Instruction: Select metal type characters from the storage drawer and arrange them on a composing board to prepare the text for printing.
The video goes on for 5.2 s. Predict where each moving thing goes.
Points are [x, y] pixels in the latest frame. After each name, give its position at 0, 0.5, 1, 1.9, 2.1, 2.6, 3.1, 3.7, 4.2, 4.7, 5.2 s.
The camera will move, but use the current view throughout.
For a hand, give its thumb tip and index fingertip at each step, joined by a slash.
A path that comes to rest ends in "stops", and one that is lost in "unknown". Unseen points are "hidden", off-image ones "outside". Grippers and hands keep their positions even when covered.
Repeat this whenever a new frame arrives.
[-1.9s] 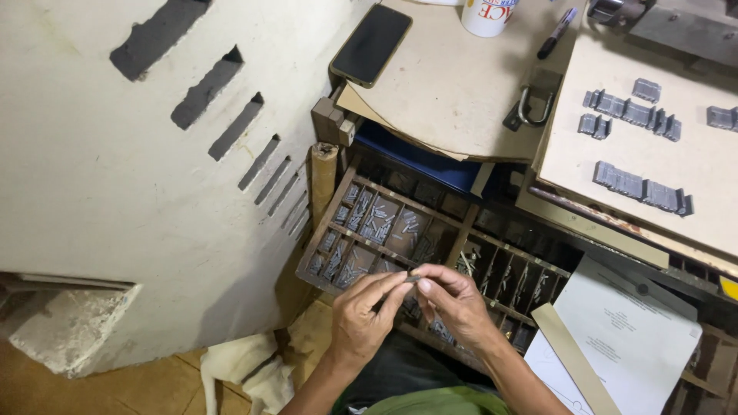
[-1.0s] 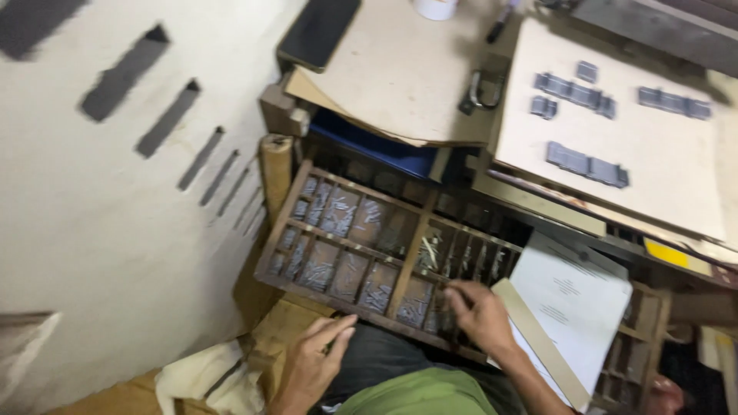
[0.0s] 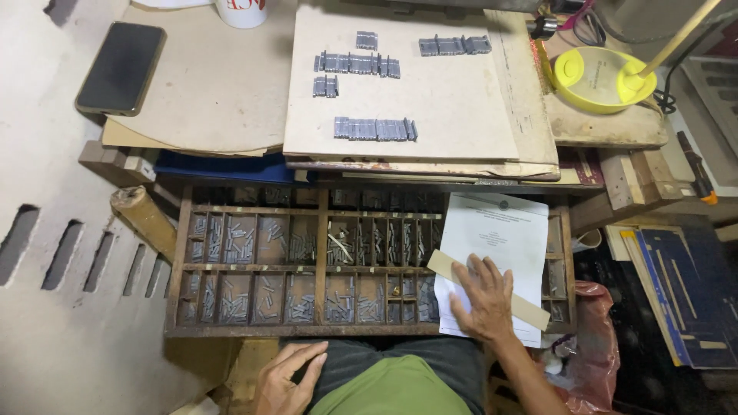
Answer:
tan cardboard strip: [489, 289] [503, 279] stops
small bunch of metal type: hidden hidden hidden hidden hidden hidden [353, 329] [365, 320] [371, 325] [358, 326] [349, 325]
left hand: [320, 355]/[329, 345] [315, 344]/[318, 329] [325, 345]/[328, 328] [324, 345]/[327, 328] [333, 338]/[334, 320] [352, 340]/[350, 315] [355, 341]/[352, 314] [365, 329]/[367, 312] [372, 336]/[363, 317] [353, 338]/[358, 321] [347, 333]/[351, 319]
right hand: [451, 297]/[456, 264] [441, 273]/[441, 266] [429, 249]/[423, 246] [429, 245]/[428, 244] [419, 275]/[410, 268] [440, 278]/[437, 265] [410, 255]/[411, 244] [414, 274]/[408, 267] [381, 318]/[371, 321] [398, 257]/[393, 253] [391, 255]/[392, 236]

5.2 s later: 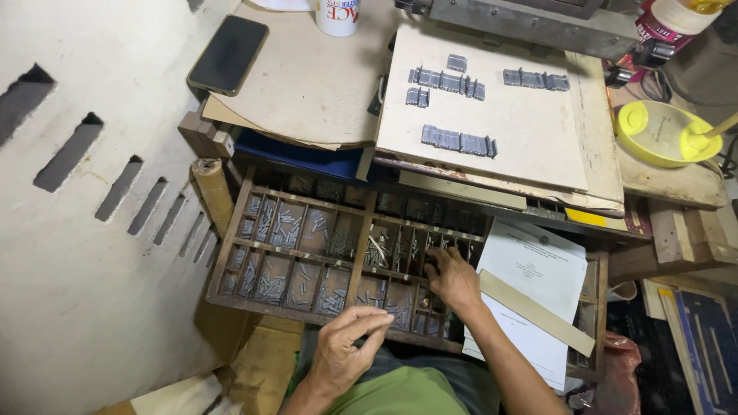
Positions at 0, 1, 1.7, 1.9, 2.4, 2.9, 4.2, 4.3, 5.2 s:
small bunch of metal type: [389, 320] [379, 312] [384, 308] [393, 319] [381, 327] [354, 333] [327, 301] [325, 299] [357, 307]
left hand: [385, 327]/[392, 315] [381, 324]/[381, 300] [385, 322]/[387, 309] [395, 328]/[390, 300] [377, 338]/[376, 314] [353, 344]/[357, 324] unknown
right hand: [427, 267]/[430, 249] [428, 265]/[429, 252] [445, 300]/[440, 298] [426, 310]/[425, 309] [398, 332]/[384, 319] [330, 249]/[335, 257] [310, 231]/[312, 231] [318, 237]/[319, 241] [374, 300]/[370, 291]

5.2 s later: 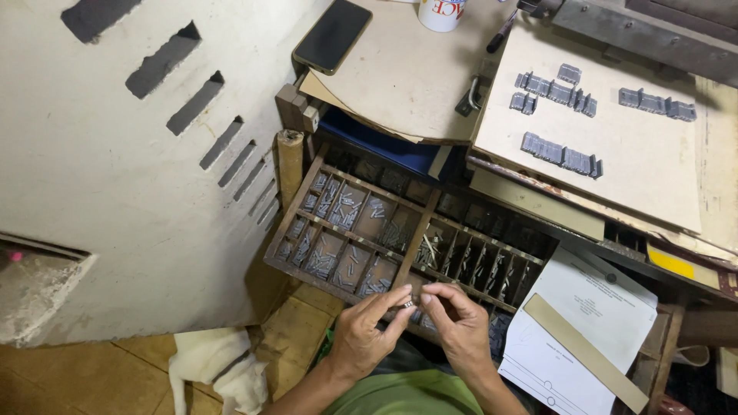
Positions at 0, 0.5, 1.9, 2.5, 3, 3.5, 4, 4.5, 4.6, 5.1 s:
small bunch of metal type: [408, 302] [407, 299] [406, 306] [423, 308] [334, 290] [292, 279] [325, 278] [428, 310] [437, 313] [448, 318]
left hand: [411, 311]/[408, 286] [404, 309]/[406, 288] [403, 315]/[407, 299] [414, 315]/[419, 293] [339, 295]/[339, 278] [293, 286]/[292, 275] [327, 284]/[328, 276] [428, 318]/[431, 293] [436, 322]/[440, 294] [442, 328]/[448, 299]
right hand: [424, 299]/[420, 289] [420, 305]/[418, 288] [480, 275]/[483, 275] [439, 303]/[439, 309] [351, 249]/[350, 255] [329, 198]/[330, 197] [398, 255]/[392, 249] [462, 316]/[463, 296] [467, 320]/[461, 305] [468, 322]/[457, 319]

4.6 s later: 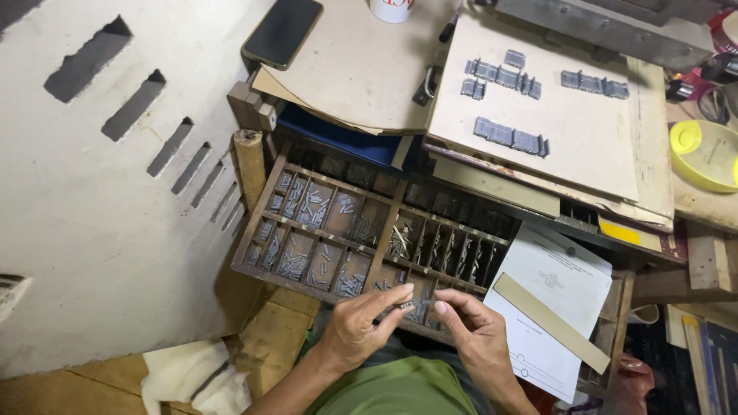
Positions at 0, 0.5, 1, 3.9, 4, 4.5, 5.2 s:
small bunch of metal type: [407, 304] [418, 308] [412, 308] [549, 150] [544, 148] [539, 151] [537, 152]
left hand: [408, 313]/[408, 285] [414, 318]/[417, 289] [416, 317]/[413, 288] [379, 286]/[375, 260] [378, 271]/[382, 244] [474, 151]/[508, 100] [478, 131]/[496, 118]
right hand: [437, 307]/[431, 293] [438, 310]/[428, 307] [430, 310]/[414, 312] [553, 155]/[536, 137] [547, 156]/[531, 137] [538, 159]/[531, 139] [547, 166]/[534, 106]

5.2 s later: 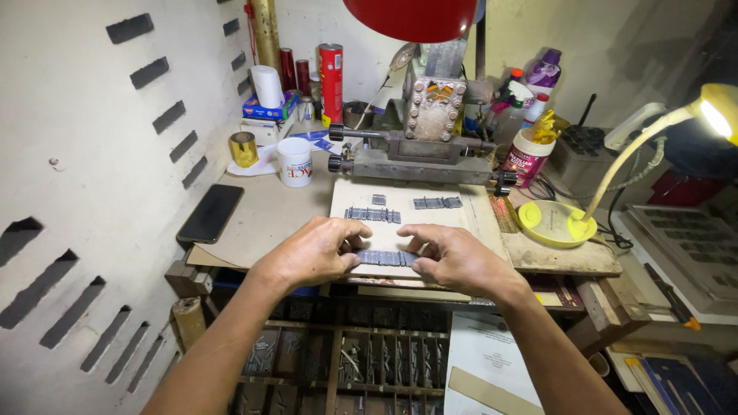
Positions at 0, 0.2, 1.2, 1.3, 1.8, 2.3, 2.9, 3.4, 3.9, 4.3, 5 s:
white printed paper sheets: [494, 367] [494, 367] [494, 367] [501, 380] [511, 369] stops
left hand: [356, 257]/[369, 245] [358, 262]/[369, 245] outside/[274, 408] outside/[299, 412] outside/[477, 388] [428, 376]/[430, 359] [298, 411]/[296, 393] stops
right hand: [418, 267]/[397, 229] [415, 265]/[395, 228] outside outside outside outside/[433, 405] outside outside outside outside [416, 410]/outside

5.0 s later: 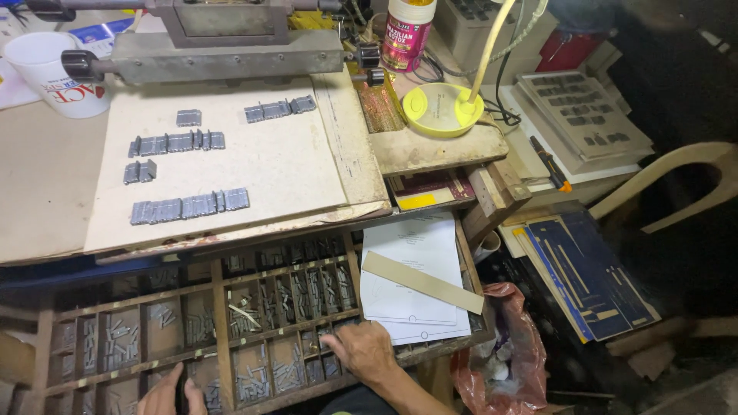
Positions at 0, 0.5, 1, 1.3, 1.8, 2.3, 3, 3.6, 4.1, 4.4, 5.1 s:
beige composing board: [217, 160] [217, 160] [218, 162] [208, 165] [202, 165] [208, 163] [211, 168] [201, 171] [194, 179] stops
small dark metal spacer: hidden hidden hidden hidden hidden hidden hidden hidden [363, 187] [297, 196] [226, 214]
right hand: [321, 340]/[348, 350] [352, 320]/[360, 353] [323, 137]/[344, 163] [337, 135]/[339, 173] [307, 104]/[307, 91] [316, 105]/[307, 93] [315, 119]/[321, 104] [309, 123]/[314, 102] [368, 195]/[368, 189] [304, 206]/[300, 195] [225, 201]/[237, 228]

